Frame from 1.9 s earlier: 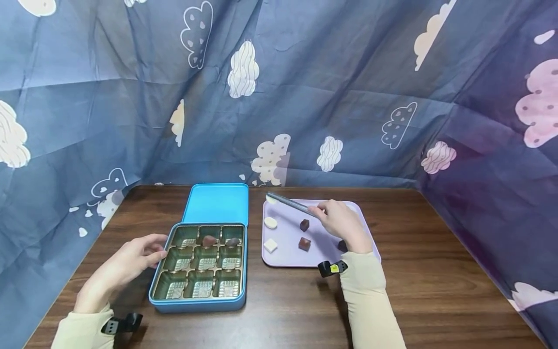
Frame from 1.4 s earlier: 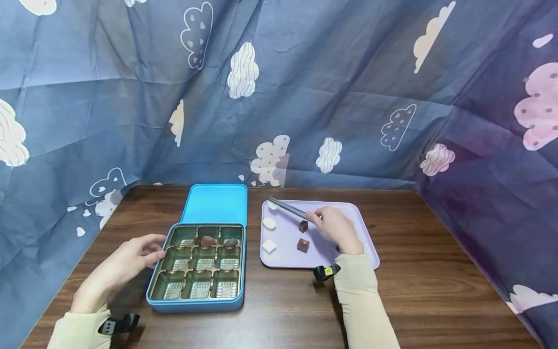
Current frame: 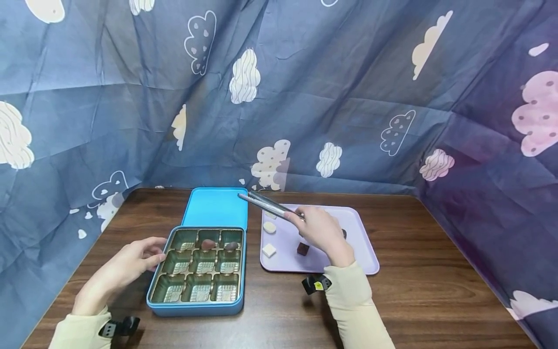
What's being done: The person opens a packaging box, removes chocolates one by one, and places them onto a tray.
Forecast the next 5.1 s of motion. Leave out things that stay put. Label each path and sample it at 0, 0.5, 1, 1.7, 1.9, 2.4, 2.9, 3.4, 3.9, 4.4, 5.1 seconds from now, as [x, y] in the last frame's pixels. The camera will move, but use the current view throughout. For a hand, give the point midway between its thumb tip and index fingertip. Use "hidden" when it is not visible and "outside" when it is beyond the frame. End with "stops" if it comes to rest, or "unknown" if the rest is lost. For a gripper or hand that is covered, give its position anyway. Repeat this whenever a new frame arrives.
metal tongs: [271, 206] [242, 226] [239, 240] [217, 240] [216, 242] [215, 234] [249, 208] [303, 207] [324, 207] [325, 207] [320, 204]
milk chocolate piece: [208, 244] [208, 244] [208, 244] [208, 244] [206, 243] [202, 241] [232, 216] [285, 214] [302, 212] stops
right hand: [298, 220] [273, 236] [267, 245] [242, 232] [237, 229] [238, 224] [274, 202] [327, 204] [347, 206] stops

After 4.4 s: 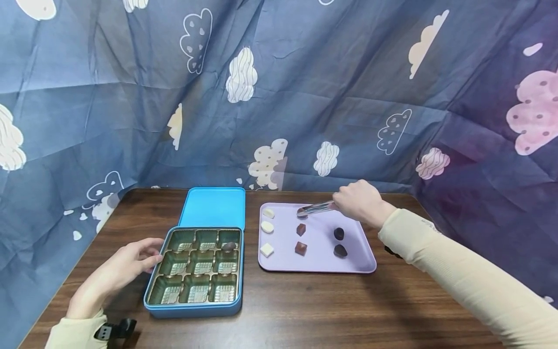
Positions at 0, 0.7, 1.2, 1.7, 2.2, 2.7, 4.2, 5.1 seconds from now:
metal tongs: [323, 207] [317, 203] [302, 201] [291, 206] [263, 217] [254, 222] [248, 218] [321, 195]
right hand: [346, 206] [343, 203] [330, 200] [309, 199] [289, 208] [281, 211] [276, 208] [350, 201]

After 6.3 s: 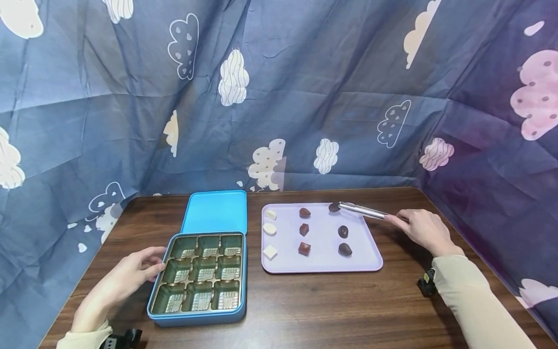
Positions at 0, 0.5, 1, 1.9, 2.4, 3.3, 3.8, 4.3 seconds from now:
metal tongs: [370, 211] [373, 213] [373, 212] [399, 199] [420, 207] [416, 228] stops
right hand: [399, 219] [401, 220] [402, 219] [426, 213] [443, 225] [445, 246] [443, 248] [439, 250]

